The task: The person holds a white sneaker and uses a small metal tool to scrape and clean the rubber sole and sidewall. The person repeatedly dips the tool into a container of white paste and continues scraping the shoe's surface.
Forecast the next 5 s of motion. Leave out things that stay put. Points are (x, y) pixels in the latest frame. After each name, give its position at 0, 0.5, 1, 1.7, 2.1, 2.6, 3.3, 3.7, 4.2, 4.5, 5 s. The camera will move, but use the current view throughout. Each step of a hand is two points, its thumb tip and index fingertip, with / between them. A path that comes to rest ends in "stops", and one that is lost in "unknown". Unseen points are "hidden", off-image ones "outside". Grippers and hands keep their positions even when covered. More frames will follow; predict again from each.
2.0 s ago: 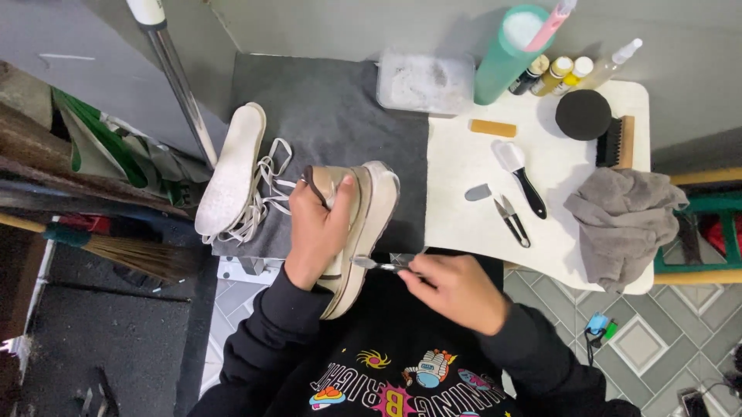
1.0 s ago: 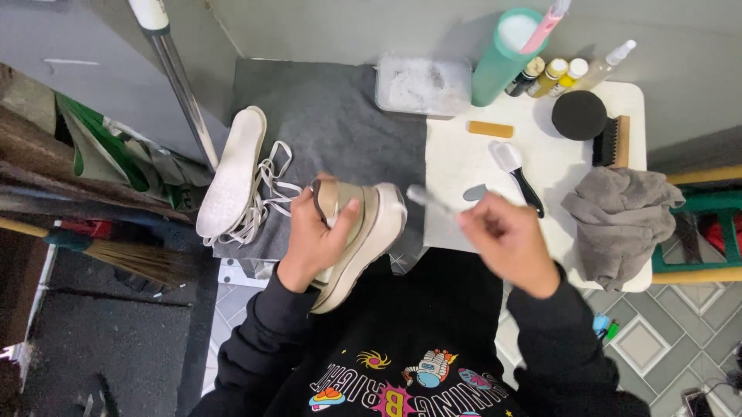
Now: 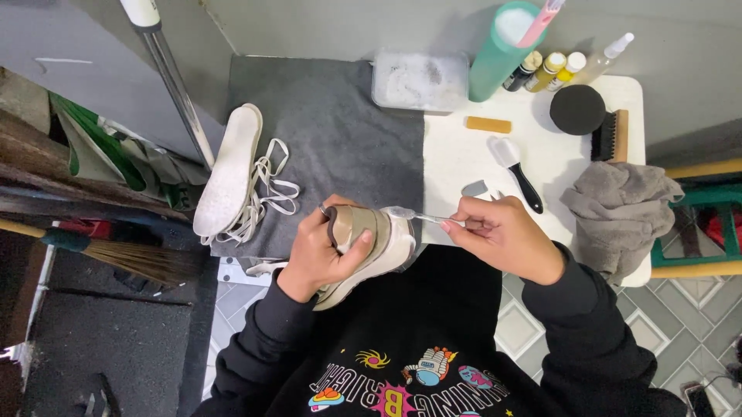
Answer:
beige and white sneaker: (365, 246) (360, 245) (359, 264) (351, 267) (343, 264) (345, 256) (368, 266) (374, 291) (377, 294) (378, 296) (365, 289)
small silver toothbrush: (427, 218) (443, 207) (421, 232) (412, 231) (428, 228) (395, 226) (411, 245) (428, 238) (430, 260) (441, 271) (449, 295)
left hand: (368, 232)/(355, 238) (355, 227)/(352, 222) (352, 274)/(347, 260) (335, 231)/(344, 235) (326, 217)/(327, 234) (320, 225)/(326, 231) (367, 287)/(353, 259) (392, 320)/(377, 289) (395, 330)/(380, 302) (398, 332)/(368, 316) (384, 311)/(362, 270)
right hand: (450, 224)/(462, 233) (465, 218)/(470, 229) (442, 240)/(451, 253) (431, 242)/(437, 246) (437, 246)/(439, 257) (412, 244)/(407, 260) (428, 264)/(426, 281) (446, 241)/(453, 252) (453, 249)/(483, 260) (464, 272)/(507, 275) (471, 298)/(491, 301)

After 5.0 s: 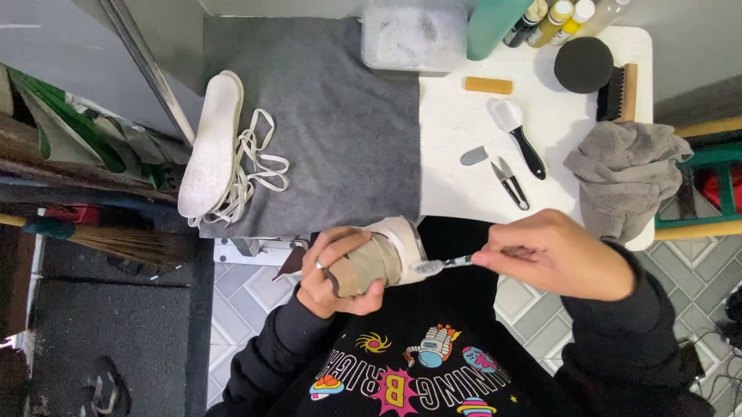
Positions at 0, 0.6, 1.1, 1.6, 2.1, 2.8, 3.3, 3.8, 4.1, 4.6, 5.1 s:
beige and white sneaker: (365, 259) (374, 260) (374, 252) (363, 239) (361, 234) (356, 229) (354, 227) (349, 215) (348, 213) stops
small silver toothbrush: (452, 263) (422, 216) (437, 230) (450, 226) (435, 240) (409, 221) (420, 197) (411, 182) (410, 180) (402, 186) (411, 171)
left hand: (385, 281)/(361, 240) (388, 285)/(377, 257) (389, 274)/(374, 251) (366, 251)/(355, 237) (351, 232)/(347, 223) (343, 178)/(343, 198) (350, 163)/(338, 197) (355, 143)/(346, 175) stops
right hand: (476, 264)/(497, 267) (446, 204)/(471, 213) (464, 220)/(496, 229) (475, 222)/(491, 237) (460, 235)/(475, 250) (428, 230)/(438, 229) (439, 204)/(451, 202) (428, 194)/(424, 190) (426, 189)/(430, 197) (419, 191)/(432, 200) (428, 175)/(441, 188)

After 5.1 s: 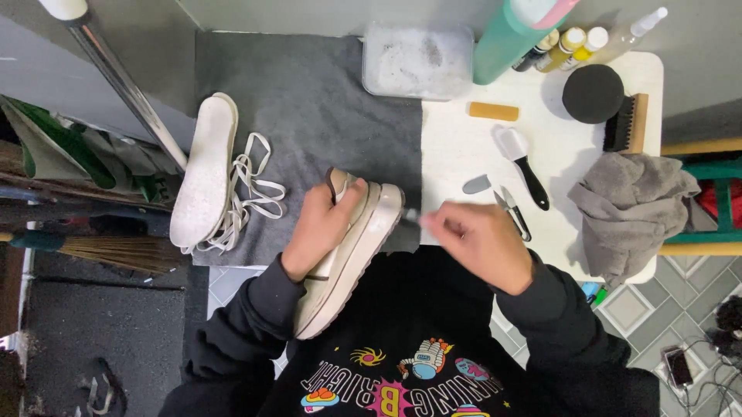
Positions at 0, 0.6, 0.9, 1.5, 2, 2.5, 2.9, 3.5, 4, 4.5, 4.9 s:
beige and white sneaker: (350, 249) (350, 251) (345, 252) (351, 255) (380, 270) (392, 268) (385, 267) (372, 272) (372, 269) (381, 270) (385, 272)
small silver toothbrush: (412, 215) (417, 204) (410, 218) (409, 238) (420, 214) (434, 223) (432, 223) (419, 222) (428, 233) (428, 222) (423, 221)
left hand: (357, 181)/(348, 215) (358, 180)/(347, 213) (358, 183)/(346, 218) (356, 184)/(347, 221) (377, 198)/(365, 235) (383, 198)/(372, 235) (381, 199)/(371, 223) (376, 202)/(366, 224) (375, 206)/(366, 222) (381, 208)/(370, 220) (386, 210)/(373, 219)
right hand: (430, 220)/(443, 235) (438, 209)/(446, 227) (431, 233)/(438, 243) (419, 259)/(428, 275) (430, 231)/(438, 246) (445, 242)/(456, 256) (445, 245)/(454, 260) (428, 237)/(434, 262) (436, 257)/(446, 277) (434, 240)/(443, 254) (430, 235)/(437, 251)

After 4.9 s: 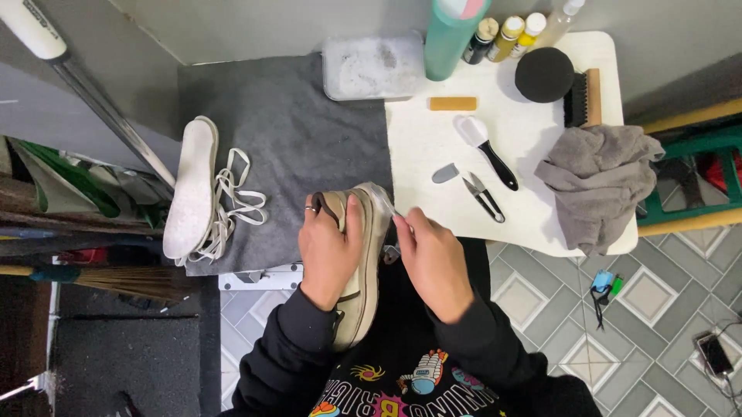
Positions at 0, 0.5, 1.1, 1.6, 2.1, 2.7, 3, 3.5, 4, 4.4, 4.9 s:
beige and white sneaker: (361, 262) (359, 261) (354, 261) (351, 259) (356, 261) (356, 259) (356, 260) (353, 261) (351, 263) (346, 265) (343, 266)
small silver toothbrush: (390, 208) (387, 212) (387, 218) (380, 205) (381, 209) (390, 221) (392, 223) (387, 219) (376, 213) (372, 219) (368, 244)
left hand: (353, 202)/(346, 214) (352, 202)/(346, 214) (347, 203)/(341, 212) (341, 199)/(340, 214) (346, 201)/(343, 215) (341, 201)/(341, 217) (342, 200)/(338, 217) (335, 199)/(335, 212) (332, 199)/(334, 210) (326, 197)/(329, 218) (319, 199)/(327, 218)
right hand: (397, 221)/(407, 236) (394, 224)/(406, 240) (395, 235)/(407, 251) (386, 217)/(399, 233) (386, 217)/(400, 236) (400, 240)/(413, 257) (403, 245)/(415, 261) (395, 238)/(408, 253) (383, 230)/(393, 245) (377, 237)/(387, 252) (374, 264)/(385, 280)

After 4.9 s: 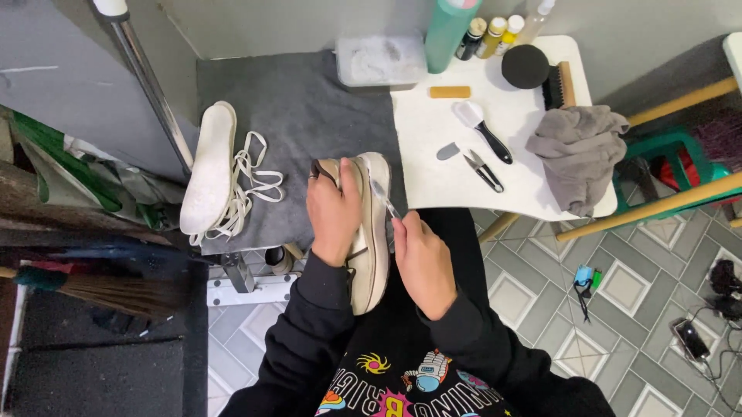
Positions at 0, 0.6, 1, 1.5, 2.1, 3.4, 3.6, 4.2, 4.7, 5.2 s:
small silver toothbrush: (388, 204) (395, 190) (397, 192) (391, 187) (389, 211) (393, 211) (395, 192) (395, 207) (392, 184) (394, 200)
right hand: (395, 222)/(405, 239) (399, 203)/(408, 218) (402, 206)/(410, 222) (395, 201)/(404, 217) (393, 228)/(404, 241) (399, 229)/(410, 240) (398, 205)/(407, 218) (401, 223)/(413, 235) (398, 195)/(406, 212) (398, 215)/(410, 232)

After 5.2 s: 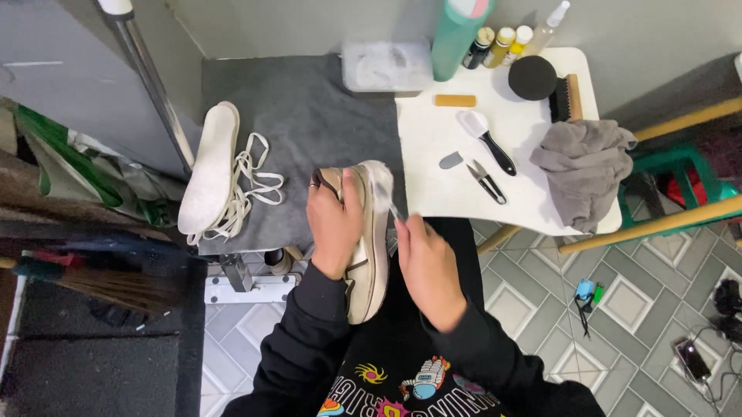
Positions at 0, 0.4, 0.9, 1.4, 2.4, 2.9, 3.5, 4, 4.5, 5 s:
small silver toothbrush: (393, 208) (394, 206) (396, 215) (398, 206) (404, 185) (409, 202) (401, 185) (403, 195) (404, 204) (404, 197)
left hand: (345, 176)/(347, 188) (346, 174)/(350, 185) (349, 177)/(350, 185) (353, 175)/(353, 187) (355, 176)/(356, 192) (356, 178)/(355, 192) (358, 179)/(358, 195) (359, 180)/(356, 192) (360, 178)/(358, 193) (365, 178)/(362, 196)
right hand: (397, 224)/(408, 241) (397, 222)/(408, 236) (401, 231)/(413, 247) (402, 222)/(414, 237) (409, 201)/(420, 218) (416, 219)/(428, 237) (406, 195)/(414, 214) (409, 206)/(419, 224) (413, 219)/(424, 238) (408, 207)/(419, 225)

